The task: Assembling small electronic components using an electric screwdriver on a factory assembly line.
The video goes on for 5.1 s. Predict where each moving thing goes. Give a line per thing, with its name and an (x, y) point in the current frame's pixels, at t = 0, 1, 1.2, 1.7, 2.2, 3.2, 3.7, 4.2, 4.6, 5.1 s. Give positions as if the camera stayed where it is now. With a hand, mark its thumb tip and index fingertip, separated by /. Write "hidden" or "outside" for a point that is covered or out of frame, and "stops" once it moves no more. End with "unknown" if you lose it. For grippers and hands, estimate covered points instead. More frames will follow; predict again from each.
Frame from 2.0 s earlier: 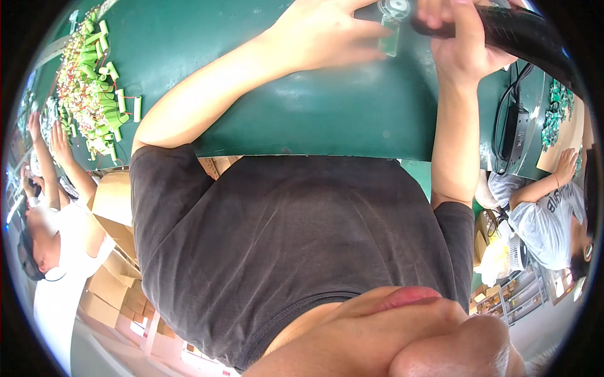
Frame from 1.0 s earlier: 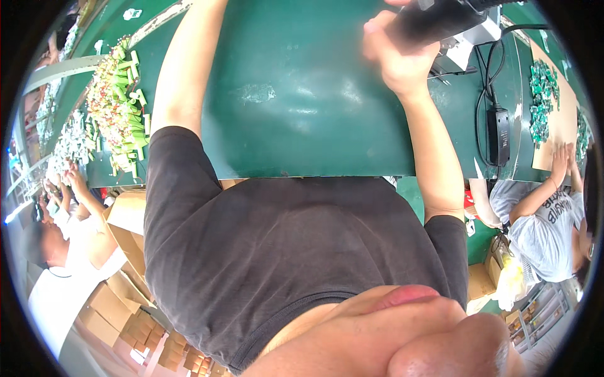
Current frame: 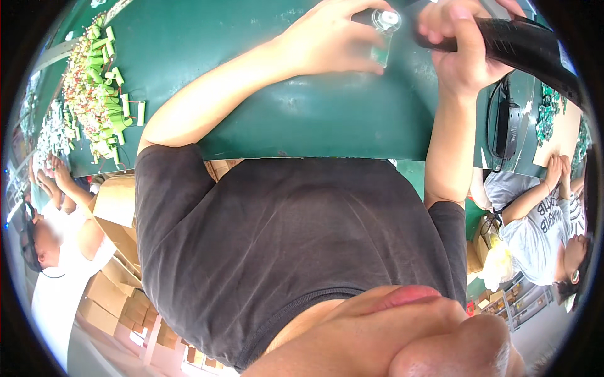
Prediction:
black electric screwdriver: (505, 41) (472, 25) (471, 24) (494, 46) (490, 27) hidden (536, 44) (488, 24) (475, 13) (488, 17)
clear plastic housing with circuit board: hidden hidden hidden hidden hidden hidden (377, 30) (379, 30) (379, 30) (367, 18)
left hand: (376, 67)/(383, 43) (376, 69)/(377, 52) (373, 68)/(374, 53) (370, 57)/(367, 42) unknown
right hand: (460, 6)/outside outside outside unknown

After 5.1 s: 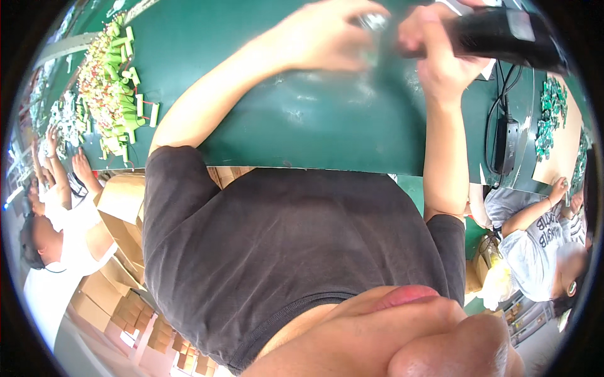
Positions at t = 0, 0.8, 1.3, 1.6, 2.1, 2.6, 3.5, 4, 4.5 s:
black electric screwdriver: (481, 34) (475, 33) (531, 62) (508, 57) (473, 45) (462, 35) (445, 15) (450, 27) (451, 29)
clear plastic housing with circuit board: hidden hidden (385, 36) (379, 41) (381, 53) (379, 53) outside hidden hidden
left hand: (361, 62)/(370, 43) outside (374, 71)/(377, 60) (373, 63)/(379, 43) (371, 78)/(377, 60) (372, 78)/(378, 58) outside outside outside

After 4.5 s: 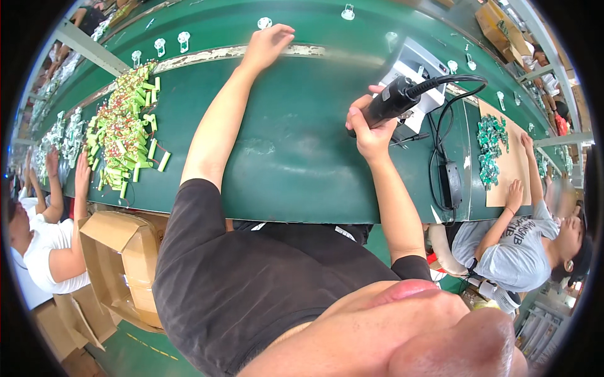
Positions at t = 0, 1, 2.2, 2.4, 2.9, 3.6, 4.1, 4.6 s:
black electric screwdriver: (387, 104) (390, 104) (461, 117) (449, 108) (402, 113) (388, 108) (400, 105) (413, 112)
clear plastic housing with circuit board: (265, 24) hidden (344, 131) (347, 134) (344, 130) (343, 130) hidden hidden
left hand: (293, 36)/(292, 30) (290, 36)/(288, 33) (321, 124)/(336, 118) (335, 141)/(350, 138) (336, 151)/(345, 140) (336, 152)/(344, 141) (304, 56)/(310, 38) (317, 47)/(314, 45)
right hand: (349, 110)/(369, 85) (351, 113)/(363, 93) (447, 101)/(461, 89) (439, 92)/(434, 96) (385, 103)/(413, 74) (366, 101)/(392, 75) (361, 111)/(376, 86) (375, 110)/(390, 89)

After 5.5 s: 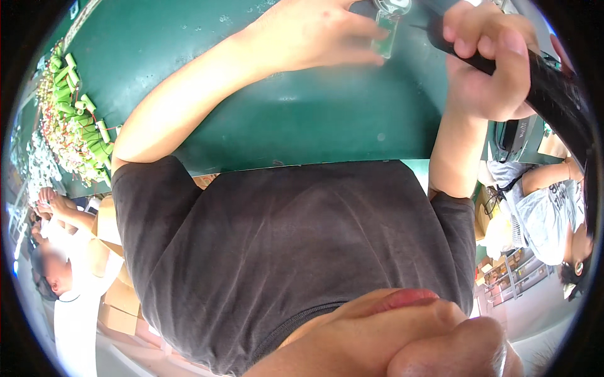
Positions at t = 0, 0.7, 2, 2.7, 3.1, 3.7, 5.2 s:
black electric screwdriver: (538, 85) (510, 59) (580, 143) (552, 91) (524, 67) (501, 50) (526, 40)
clear plastic housing with circuit board: hidden hidden outside (383, 30) (381, 29) (378, 30) hidden
left hand: (371, 55)/(376, 31) (376, 54)/(378, 32) outside (373, 66)/(381, 39) stops

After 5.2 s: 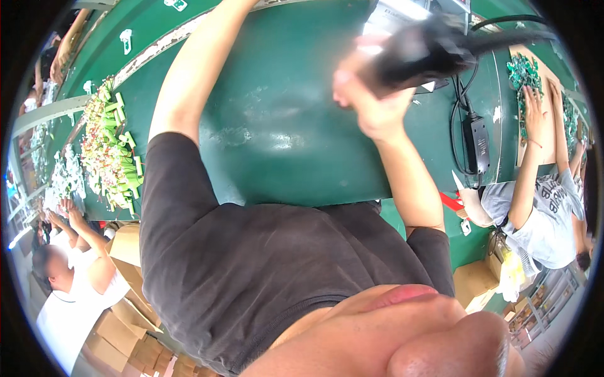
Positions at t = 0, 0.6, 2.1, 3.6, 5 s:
black electric screwdriver: (411, 58) (483, 64) (369, 86) (475, 100) (367, 79)
clear plastic housing with circuit board: hidden hidden hidden (328, 66) (338, 101)
left hand: outside (321, 106)/(335, 100) unknown
right hand: (342, 75)/(362, 37) (458, 37)/(445, 49) (333, 78)/(356, 36) (495, 88)/(479, 90) (351, 70)/(348, 22)

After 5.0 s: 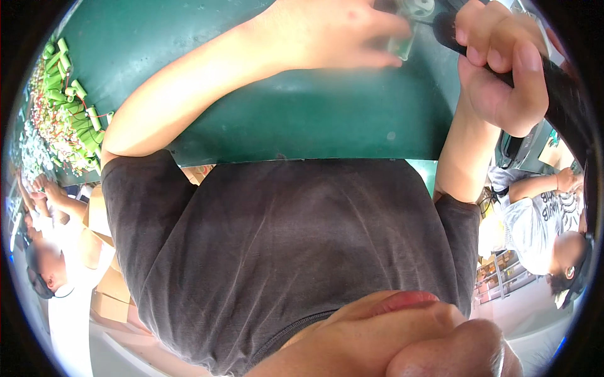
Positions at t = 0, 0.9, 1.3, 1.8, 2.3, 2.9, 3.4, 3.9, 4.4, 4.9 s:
black electric screwdriver: (552, 90) (530, 61) (546, 73) (563, 121) hidden (547, 59) (537, 48) (539, 78) (543, 81) (545, 83)
clear plastic housing with circuit board: (409, 28) (405, 24) (407, 20) (406, 19) (400, 17) hidden hidden hidden hidden hidden

